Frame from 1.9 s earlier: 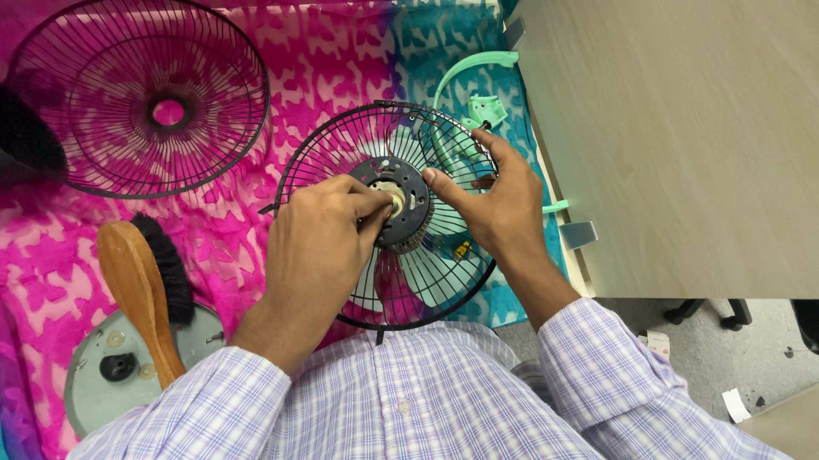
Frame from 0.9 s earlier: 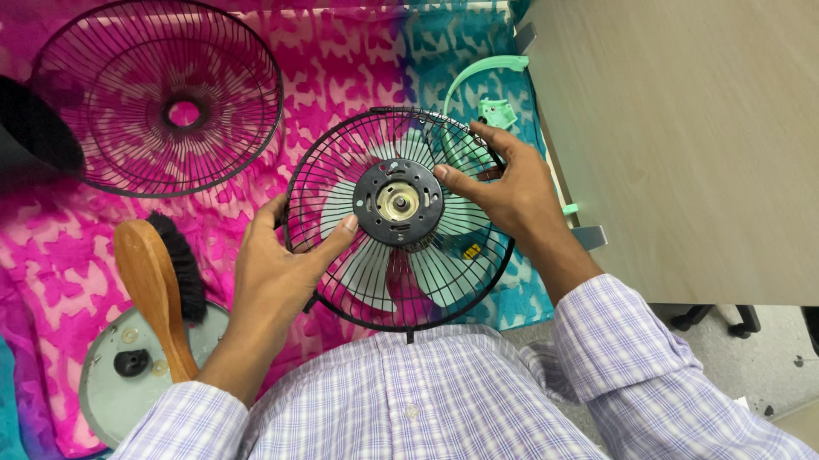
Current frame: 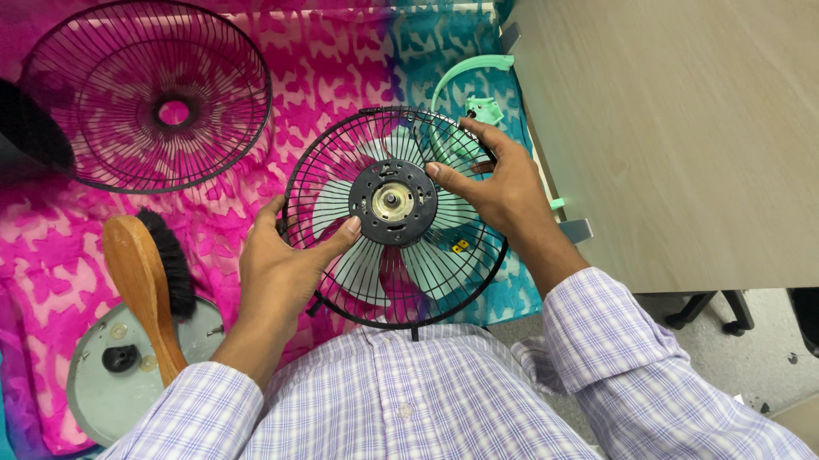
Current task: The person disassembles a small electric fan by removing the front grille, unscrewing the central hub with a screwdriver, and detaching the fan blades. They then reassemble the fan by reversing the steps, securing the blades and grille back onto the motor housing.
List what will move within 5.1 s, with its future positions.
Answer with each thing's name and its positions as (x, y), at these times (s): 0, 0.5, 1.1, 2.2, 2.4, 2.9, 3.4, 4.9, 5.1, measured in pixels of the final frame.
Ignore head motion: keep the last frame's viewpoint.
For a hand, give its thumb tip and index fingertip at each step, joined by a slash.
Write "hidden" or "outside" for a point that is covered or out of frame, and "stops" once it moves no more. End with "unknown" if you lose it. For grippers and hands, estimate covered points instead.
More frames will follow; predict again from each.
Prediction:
black wire fan grille with wide mounting plate: (393, 208) (394, 209) (398, 209) (478, 118) (482, 92) (460, 89) (466, 69) stops
metal fan motor with mint green blades: (393, 213) (393, 213) (393, 213) (391, 211) (398, 208) (402, 212) (408, 202) (440, 220) (439, 221)
black-handled screwdriver: hidden hidden hidden (516, 230) (516, 230) (516, 230) (505, 217) (598, 161) (590, 153)
left hand: (359, 228)/(277, 198) (360, 230)/(275, 205) (362, 228)/(277, 200) (336, 188)/(325, 157) (371, 210)/(361, 178) (369, 204)/(362, 194) (374, 213)/(373, 200) (451, 247)/(442, 178) (440, 233)/(437, 181)
right hand: (427, 175)/(462, 125) (425, 176)/(459, 122) (430, 177)/(464, 128) (565, 134)/(576, 150) (553, 152)/(570, 156) (515, 145)/(498, 147) (502, 229)/(508, 195) (565, 166)/(600, 129) (574, 154)/(607, 124)

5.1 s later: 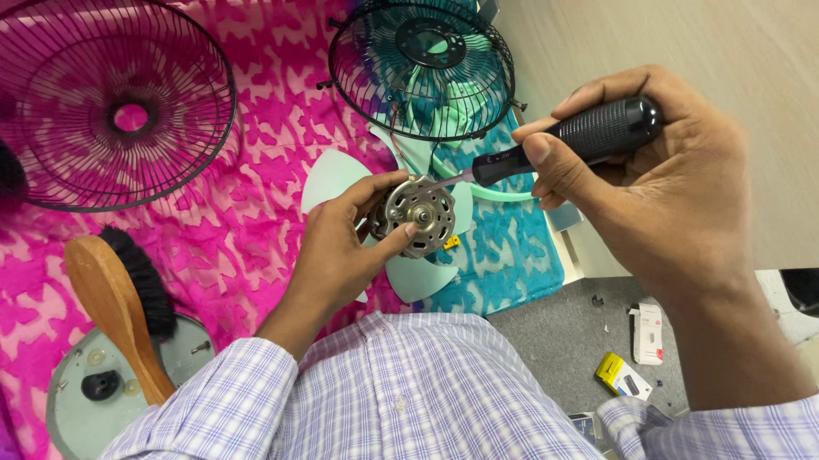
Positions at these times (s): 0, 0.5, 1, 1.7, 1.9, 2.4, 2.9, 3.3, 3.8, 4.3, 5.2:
metal fan motor with mint green blades: (413, 218) (416, 221) (391, 198) (386, 199) (386, 200) (387, 201) (384, 200) (385, 198) (386, 206) (387, 200) (383, 195)
black-handled screwdriver: (553, 144) (525, 157) (479, 158) (420, 99) (406, 90) (380, 85) (325, 72) (285, 75) (301, 102) (295, 98) (241, 84)
left hand: (413, 231)/(408, 178) (417, 222)/(412, 178) (377, 189)/(368, 147) (376, 198)/(362, 153) (377, 197)/(362, 154) (378, 198)/(362, 154) (374, 201)/(355, 156) (369, 199)/(353, 160) (363, 194)/(355, 172) (427, 240)/(362, 162) (423, 214)/(373, 152)
right hand: (538, 146)/(570, 114) (502, 170)/(527, 132) (467, 169)/(490, 120) (403, 99)/(423, 58) (386, 91)/(407, 49) (353, 96)/(375, 47) (280, 82)/(274, 2) (264, 91)/(227, 15) (228, 14)/(260, 51) (242, 21)/(249, 38) outside/(205, 52)

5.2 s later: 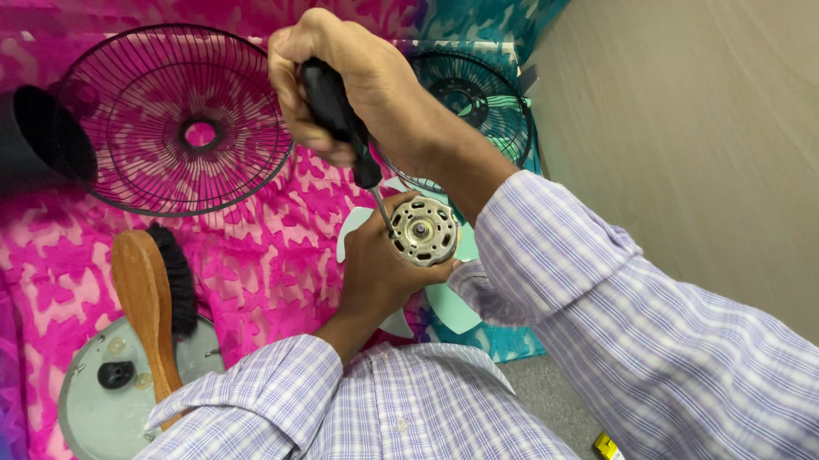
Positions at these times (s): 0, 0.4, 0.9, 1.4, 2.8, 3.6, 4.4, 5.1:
black wire fan grille with wide mounting plate: (463, 112) (463, 112) (463, 112) (477, 93) (434, 259) (431, 245) stops
black-handled screwdriver: (348, 134) (403, 164) (568, 221) (529, 231) (546, 252) (521, 202) stops
left hand: (458, 260)/(420, 199) (458, 270)/(422, 209) (454, 280)/(420, 205) (466, 285)/(428, 198) (303, 248)/(328, 241) (310, 240)/(336, 244) (314, 242)/(338, 249) (318, 246)/(339, 249)
right hand: (305, 43)/(322, 106) (386, 30)/(438, 95) (543, 132)/(549, 148) (523, 151)/(517, 158) (523, 173)/(528, 175) (506, 194)/(494, 212) (510, 208)/(498, 225) (509, 202)/(499, 219)

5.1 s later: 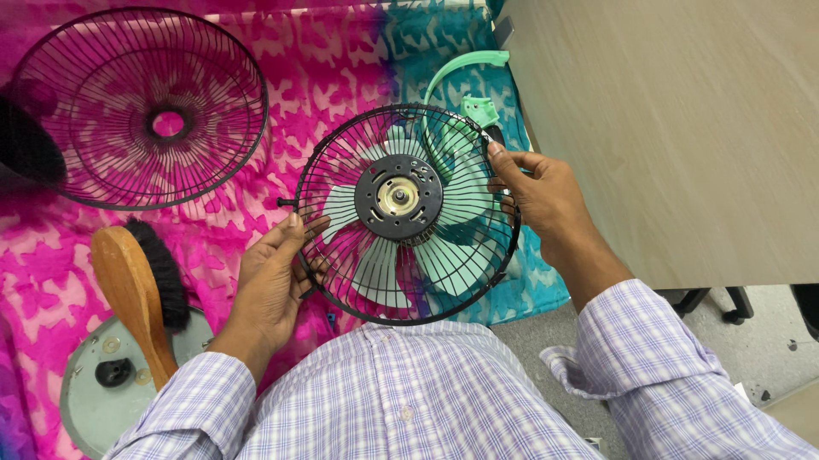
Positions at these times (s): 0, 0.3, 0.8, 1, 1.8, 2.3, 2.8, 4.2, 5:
black wire fan grille with wide mounting plate: (403, 206) (405, 205) (403, 205) (404, 206) (402, 205) (401, 197) (391, 141) (396, 203) (396, 198)
left hand: (297, 218)/(321, 219) (297, 220)/(322, 222) (296, 223)/(322, 225) (297, 225)/(321, 227) (295, 225)/(316, 225) (292, 217)/(317, 224) (271, 150)/(291, 166) (317, 223)/(323, 237) (320, 219)/(322, 232)
right hand: (493, 147)/(486, 168) (492, 146)/(486, 166) (491, 145)/(484, 166) (491, 146)/(484, 165) (489, 143)/(483, 164) (485, 128)/(481, 129) (472, 86)/(484, 80) (454, 148)/(477, 124) (453, 143)/(473, 120)

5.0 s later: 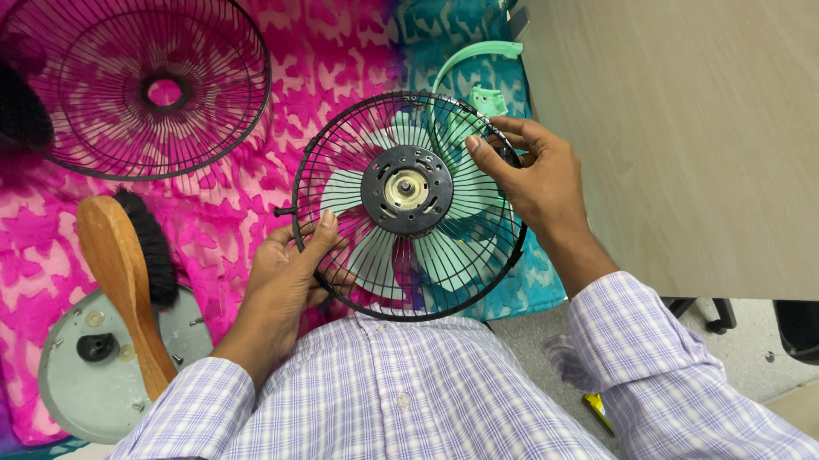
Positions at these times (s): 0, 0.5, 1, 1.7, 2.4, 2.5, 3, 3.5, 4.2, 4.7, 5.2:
black wire fan grille with wide mounting plate: (408, 198) (410, 198) (411, 200) (410, 196) (418, 190) (418, 190) (424, 191) (420, 194) (402, 191) (323, 213) (322, 214)
metal fan motor with mint green blades: (406, 201) (406, 201) (406, 201) (408, 198) (417, 195) (418, 194) (429, 197) (421, 197) (404, 195) (324, 215) (322, 216)
left hand: (330, 216)/(329, 227) (334, 216)/(329, 226) (333, 223)/(322, 238) (292, 305)/(290, 289) (306, 240)/(309, 238) (262, 200)/(307, 218) (295, 179)/(318, 178) (355, 193)/(363, 203) (328, 191)/(363, 203) (270, 227)/(306, 228) (93, 224)/(76, 195)
right hand: (471, 146)/(492, 122) (468, 142)/(489, 103) (388, 235)/(402, 165) (395, 223)/(408, 156) (409, 215)/(423, 148) (408, 218)/(422, 149) (416, 225)/(432, 155) (417, 226)/(436, 155) (402, 226)/(415, 153) (314, 254)/(326, 172) (310, 253)/(319, 176)

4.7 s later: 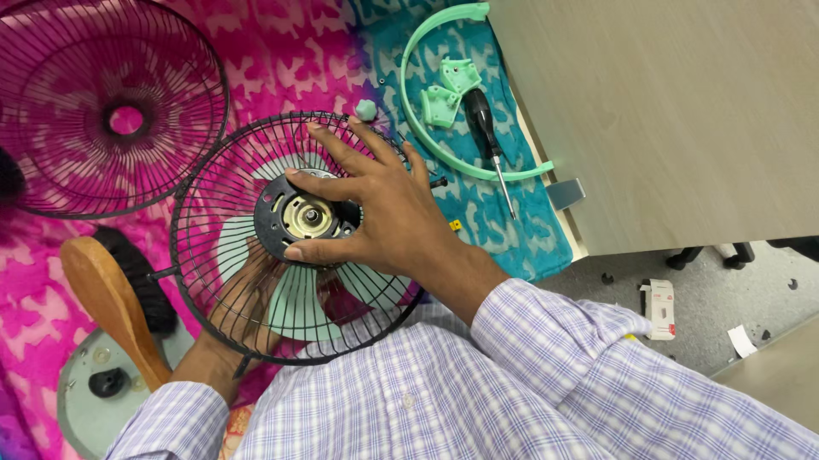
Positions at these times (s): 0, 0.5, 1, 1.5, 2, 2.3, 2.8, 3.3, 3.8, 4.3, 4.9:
black wire fan grille with wide mounting plate: (303, 229) (297, 232) (289, 241) (296, 243) (293, 243) (293, 243) stops
metal fan motor with mint green blades: (306, 230) (300, 233) (290, 246) (304, 241) (301, 241) (299, 241) stops
left hand: (257, 250)/(294, 244) (80, 281)/(61, 256) (329, 258)/(308, 202) (345, 269)/(305, 192) (348, 270)/(306, 190) (340, 266)/(298, 192) (340, 267)/(295, 193) (339, 266)/(293, 193) (334, 267)/(288, 195) (328, 272)/(290, 198) (336, 274)/(297, 201)
right hand: (294, 273)/(295, 189) (291, 273)/(288, 194) (333, 252)/(309, 146) (432, 189)/(406, 158) (427, 193)/(413, 180) (412, 193)/(404, 169) (426, 180)/(410, 168) (441, 133)/(438, 127) (312, 235)/(311, 217) (314, 264)/(329, 255) (327, 264)/(364, 227)

